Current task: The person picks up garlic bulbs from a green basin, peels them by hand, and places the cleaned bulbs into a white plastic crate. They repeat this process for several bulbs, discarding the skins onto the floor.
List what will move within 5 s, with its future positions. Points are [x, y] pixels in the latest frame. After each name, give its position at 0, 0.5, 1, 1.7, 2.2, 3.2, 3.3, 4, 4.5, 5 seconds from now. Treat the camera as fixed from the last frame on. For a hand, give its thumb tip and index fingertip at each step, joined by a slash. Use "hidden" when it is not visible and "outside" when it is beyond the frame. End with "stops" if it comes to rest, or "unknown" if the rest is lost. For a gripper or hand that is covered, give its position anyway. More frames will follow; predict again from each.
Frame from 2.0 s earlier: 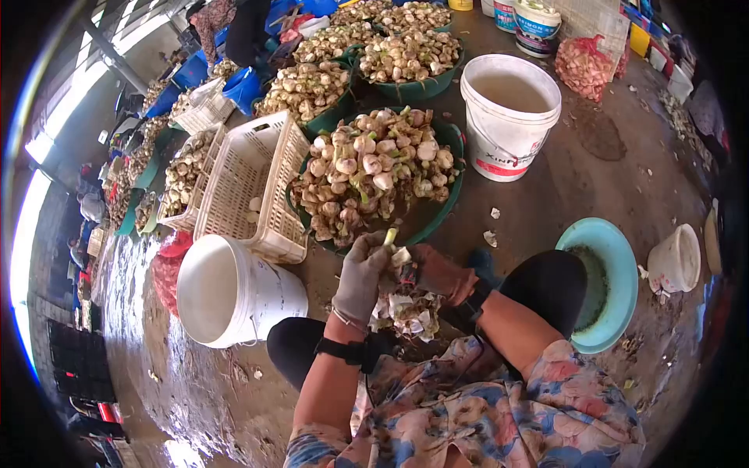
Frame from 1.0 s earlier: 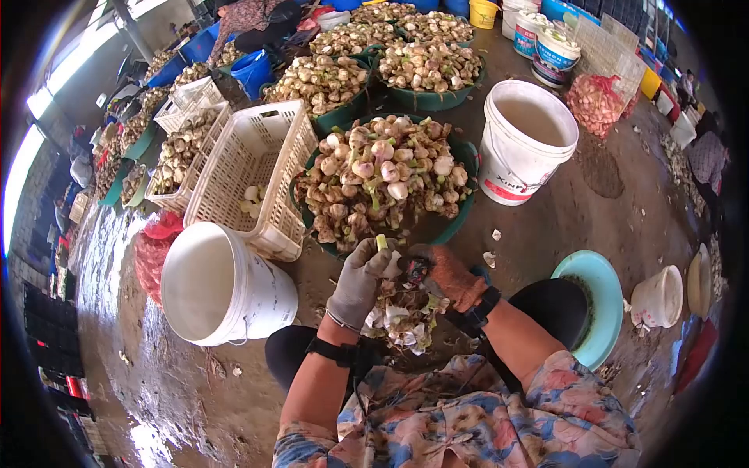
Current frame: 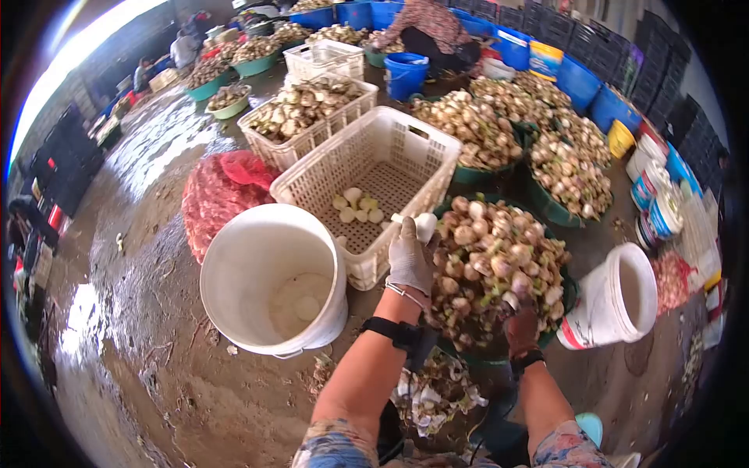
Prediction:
white garlic bulb with green stem: [425, 226] [312, 228] [312, 228] [312, 228] [312, 228] hidden hidden hidden hidden hidden
partly peeled garlic bulb: hidden [392, 233] [392, 233] hidden hidden hidden hidden [515, 369] [511, 394] [497, 380]
left hand: [404, 217]/[417, 219] [457, 215]/[459, 215] [459, 194]/[459, 191] [408, 183]/[404, 186] [393, 236]/[389, 239] [348, 143]/[340, 135] [316, 174]/[304, 165] [517, 388]/[529, 350] [515, 412]/[527, 384] [506, 374]/[499, 373]
right hand: [508, 311]/[517, 297] [511, 308]/[510, 305] [491, 312]/[501, 305] [484, 307]/[485, 307] [487, 306]/[486, 308] [494, 315]/[487, 313] [498, 315]/[489, 312] [544, 372]/[532, 366] [535, 405]/[523, 399] [518, 394]/[515, 381]

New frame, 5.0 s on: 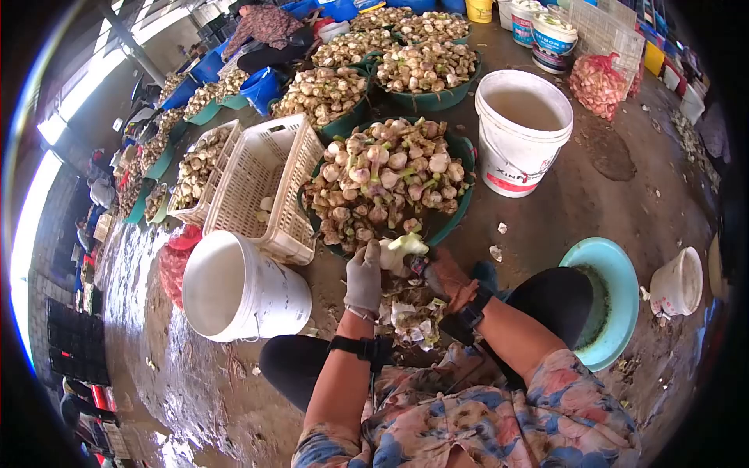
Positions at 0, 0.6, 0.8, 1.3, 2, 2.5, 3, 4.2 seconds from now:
partly peeled garlic bulb: [394, 255] [386, 258] [359, 242] [371, 252] hidden hidden hidden hidden
garlic bulb with short green stem: hidden hidden hidden hidden hidden [386, 245] [388, 257] [394, 259]
left hand: [375, 243]/[384, 247] [358, 241]/[378, 232] [338, 232]/[360, 225] [358, 237]/[378, 237] [349, 217]/[353, 213] [394, 256]/[384, 229] [403, 266]/[389, 248] [380, 244]/[398, 240]
right hand: [411, 254]/[402, 246] [413, 309]/[409, 299] [416, 312]/[412, 307] [396, 277]/[383, 264] [414, 232]/[416, 225] [411, 239]/[400, 236] [407, 257]/[397, 247] [412, 294]/[412, 285]

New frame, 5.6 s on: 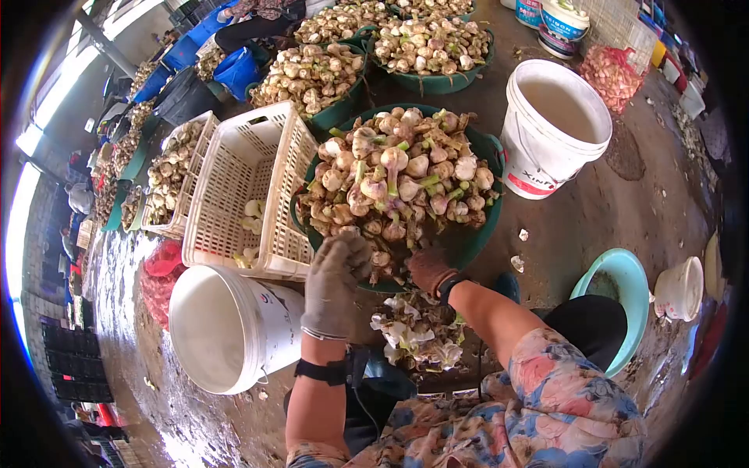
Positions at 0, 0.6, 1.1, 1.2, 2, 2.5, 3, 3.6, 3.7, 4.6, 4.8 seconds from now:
garlic bulb with green stem: hidden [416, 296] [422, 309] [429, 311] [429, 302] [424, 307] [430, 308] [410, 313] [404, 304] hidden hidden
left hand: [339, 243]/[350, 237] [427, 312]/[417, 277] [429, 313]/[437, 312] [423, 308]/[434, 304] [427, 310]/[422, 288] [421, 297]/[415, 288] [433, 314]/[430, 294] [400, 304]/[413, 293] [392, 296]/[407, 286] [358, 224]/[363, 218] [418, 263]/[389, 224]
right hand: [420, 270]/[415, 267] [432, 290]/[424, 290] [449, 303]/[438, 293] [458, 302]/[446, 294] [451, 307]/[453, 286] [444, 309]/[447, 291] [454, 314]/[448, 305] [449, 350]/[446, 342] [451, 333]/[448, 325] [417, 238]/[404, 224] [430, 231]/[421, 223]

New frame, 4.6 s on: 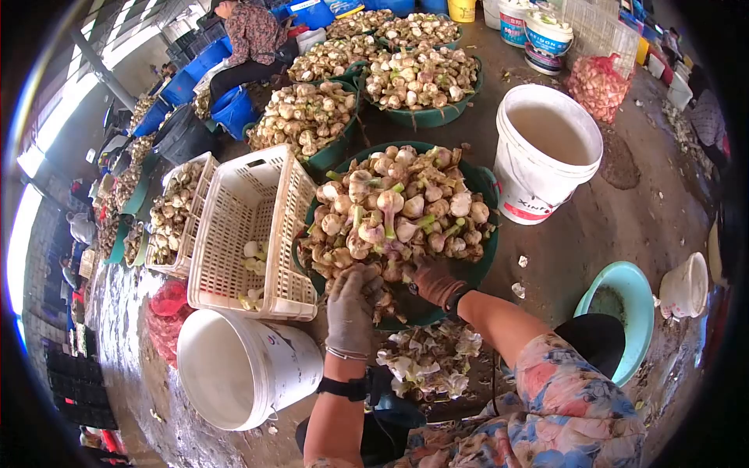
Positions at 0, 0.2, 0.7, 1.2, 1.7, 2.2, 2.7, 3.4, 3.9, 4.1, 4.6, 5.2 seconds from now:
large garlic bulb with thick stem: hidden [407, 287] [418, 331] [435, 361] [438, 337] [462, 375] [447, 364] [458, 387] [430, 342] [472, 266] hidden hidden
left hand: [357, 272]/[362, 265] [418, 303]/[388, 268] [432, 342]/[414, 313] [432, 351]/[437, 339] [426, 346]/[408, 331] [450, 367]/[453, 348] [451, 364]/[445, 335] [448, 380]/[454, 355] [410, 332]/[421, 326] [388, 313]/[397, 305] [373, 288]/[380, 281] [438, 337]/[429, 311]
right hand: [417, 276]/[403, 263] [428, 271]/[419, 264] [435, 320]/[428, 318] [449, 346]/[445, 329] [469, 316]/[453, 315] [463, 342]/[464, 341] [463, 357]/[459, 343] [458, 369]/[449, 363] [447, 337]/[431, 329] [493, 254]/[462, 254] [422, 290]/[426, 286] [441, 307]/[433, 305]

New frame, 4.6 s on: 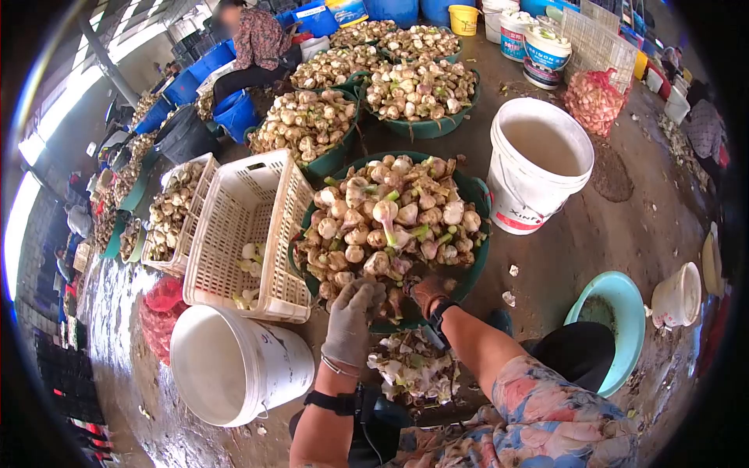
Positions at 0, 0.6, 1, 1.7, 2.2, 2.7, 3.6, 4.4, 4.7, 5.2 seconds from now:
garlic bulb with thin green stem: hidden [418, 324] [423, 337] [428, 349] [414, 355] [349, 315] hidden hidden hidden hidden
small garlic bulb with green stem: hidden hidden hidden hidden hidden hidden [408, 326] [430, 359] [424, 361] [416, 348]
left hand: [366, 287]/[373, 281] [427, 337]/[419, 311] [439, 358]/[426, 328] [421, 349]/[408, 339] [396, 348]/[411, 332] [328, 304]/[343, 299] [415, 337]/[405, 308] [439, 370]/[431, 344] [438, 372]/[431, 346] [408, 349]/[423, 345]
right hand: [414, 296]/[418, 291] [431, 309]/[423, 307] [450, 311]/[437, 311] [449, 348]/[441, 336] [449, 373]/[450, 365] [412, 347]/[408, 336] [422, 311]/[419, 317] [446, 346]/[436, 352] [442, 353]/[432, 352] [434, 342]/[426, 329]

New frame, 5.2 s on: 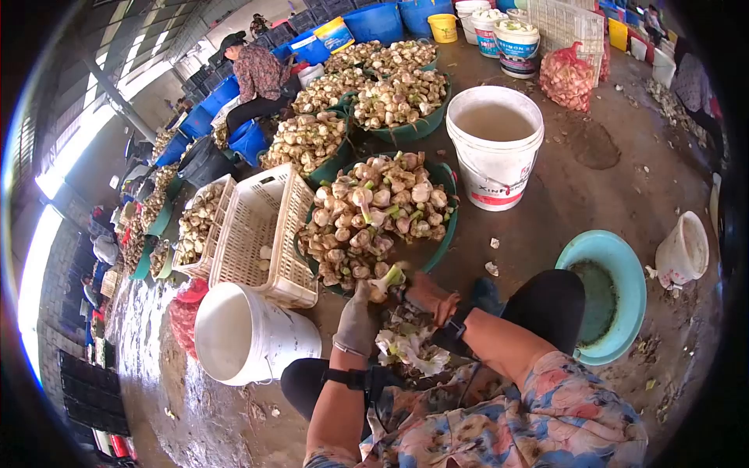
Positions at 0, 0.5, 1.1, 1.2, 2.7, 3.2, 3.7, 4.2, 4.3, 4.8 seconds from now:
small garlic bulb with green stem: [377, 289] [382, 293] [351, 275] [347, 275] hidden hidden hidden hidden hidden hidden
garlic bulb with long green stem: hidden hidden hidden hidden [388, 282] [389, 279] [390, 276] [391, 272] [363, 261] [348, 264]
left hand: [365, 284]/[381, 285] [382, 287]/[383, 276] [335, 264]/[350, 260] [327, 262]/[343, 259] [407, 290]/[397, 269] unknown
right hand: [393, 285]/[388, 277] [396, 290]/[386, 280] [425, 338]/[426, 337] [418, 325]/[420, 324] [397, 270]/[396, 260] unknown

